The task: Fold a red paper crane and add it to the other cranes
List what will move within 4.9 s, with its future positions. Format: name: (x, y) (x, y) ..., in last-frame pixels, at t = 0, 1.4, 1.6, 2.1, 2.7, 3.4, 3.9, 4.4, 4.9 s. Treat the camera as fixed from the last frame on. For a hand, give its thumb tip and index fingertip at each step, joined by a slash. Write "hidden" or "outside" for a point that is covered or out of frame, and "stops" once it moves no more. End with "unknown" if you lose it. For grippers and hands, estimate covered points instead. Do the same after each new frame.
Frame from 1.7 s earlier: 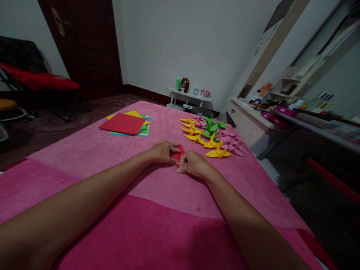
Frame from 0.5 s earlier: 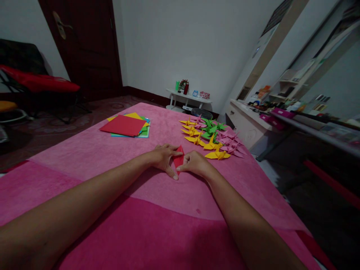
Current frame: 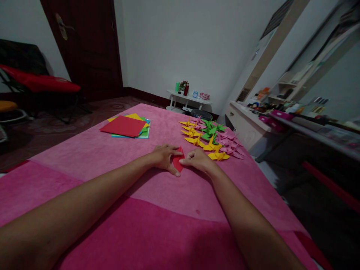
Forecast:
partly folded red paper crane: (178, 160) (178, 155) (178, 150) stops
left hand: (179, 176)/(183, 155) (179, 147)/(179, 147) (177, 150)/(178, 149) (175, 157)/(177, 152) (174, 158)/(177, 153) (174, 157)/(177, 154) (175, 157)/(177, 154) (176, 165)/(179, 152) (175, 154)/(177, 149)
right hand: (180, 165)/(188, 167) (182, 152)/(184, 156) (181, 148)/(183, 150) (180, 153)/(181, 153) (185, 155)/(178, 156) (184, 162)/(177, 164) (184, 168)/(177, 170) (184, 160)/(175, 159) (184, 174)/(171, 174)

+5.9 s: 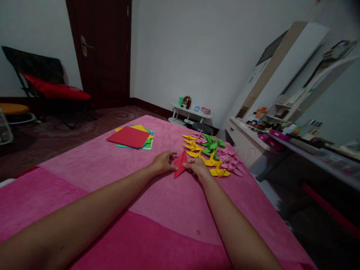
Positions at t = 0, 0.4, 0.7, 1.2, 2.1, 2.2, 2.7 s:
partly folded red paper crane: (181, 164) (183, 156) (183, 155) (183, 155) (185, 160) (182, 159) (177, 157)
left hand: (179, 168)/(177, 154) (180, 157)/(178, 158) (179, 155)/(177, 157) (183, 161)/(178, 163) (179, 158)/(173, 163) (176, 155)/(170, 160) (169, 150)/(161, 156)
right hand: (183, 163)/(186, 164) (183, 159)/(187, 160) (181, 158)/(182, 160) (195, 152)/(191, 157) (192, 155)/(191, 155) (191, 156)/(190, 157) (191, 157)/(190, 160)

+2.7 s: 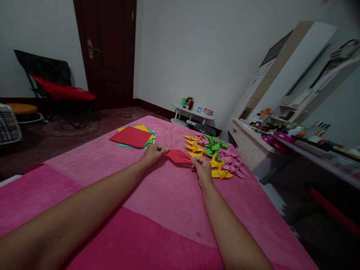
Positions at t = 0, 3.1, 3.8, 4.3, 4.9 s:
left hand: (170, 150)/(162, 156) (172, 154)/(172, 154) (176, 147)/(174, 152) (180, 154)/(181, 154) (180, 153)/(181, 154)
right hand: (192, 157)/(191, 160) (208, 141)/(208, 132) (190, 157)/(188, 158) (189, 157)/(188, 158) (186, 155)/(184, 155)

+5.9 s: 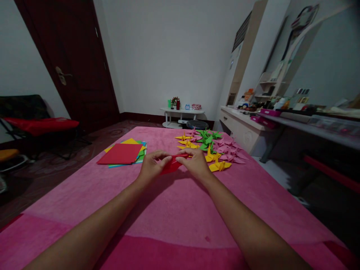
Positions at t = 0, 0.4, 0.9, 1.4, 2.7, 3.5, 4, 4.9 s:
partly folded red paper crane: (172, 164) (171, 167) (171, 167) (170, 169) (170, 173) stops
left hand: (171, 157)/(172, 160) (172, 159)/(174, 163) (173, 157)/(175, 159) stops

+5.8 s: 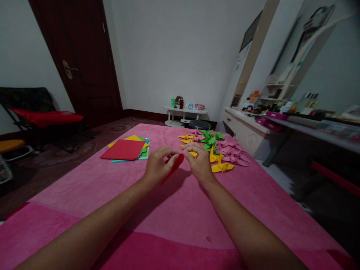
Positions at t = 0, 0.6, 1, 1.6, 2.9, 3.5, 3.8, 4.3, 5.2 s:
partly folded red paper crane: (174, 166) (173, 172) (175, 179) (176, 181) (178, 177) stops
left hand: (177, 156)/(179, 159) (179, 161)/(178, 165) (177, 171)/(174, 174) (174, 190)/(175, 191) (174, 180)/(176, 182) (173, 179)/(175, 182) (173, 178)/(172, 183) stops

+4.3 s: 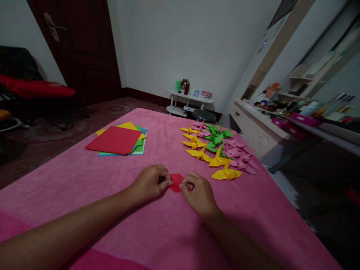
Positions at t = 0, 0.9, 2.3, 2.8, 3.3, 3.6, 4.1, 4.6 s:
partly folded red paper crane: (176, 182) (176, 182) (176, 182) (177, 182) (182, 167) (184, 187) (183, 186) (183, 193)
left hand: (169, 182)/(167, 186) (171, 182)/(168, 185) (165, 181)/(166, 179) (164, 180)/(165, 168) (180, 174)/(179, 179) (182, 184)/(176, 188) (183, 183)/(181, 185) (179, 173)/(182, 186)
right hand: (185, 185)/(185, 190) (183, 184)/(184, 190) (186, 187)/(188, 186) (189, 188)/(193, 189) (187, 180)/(190, 184) (188, 182)/(186, 175) (191, 181)/(192, 177) (191, 189)/(193, 191)

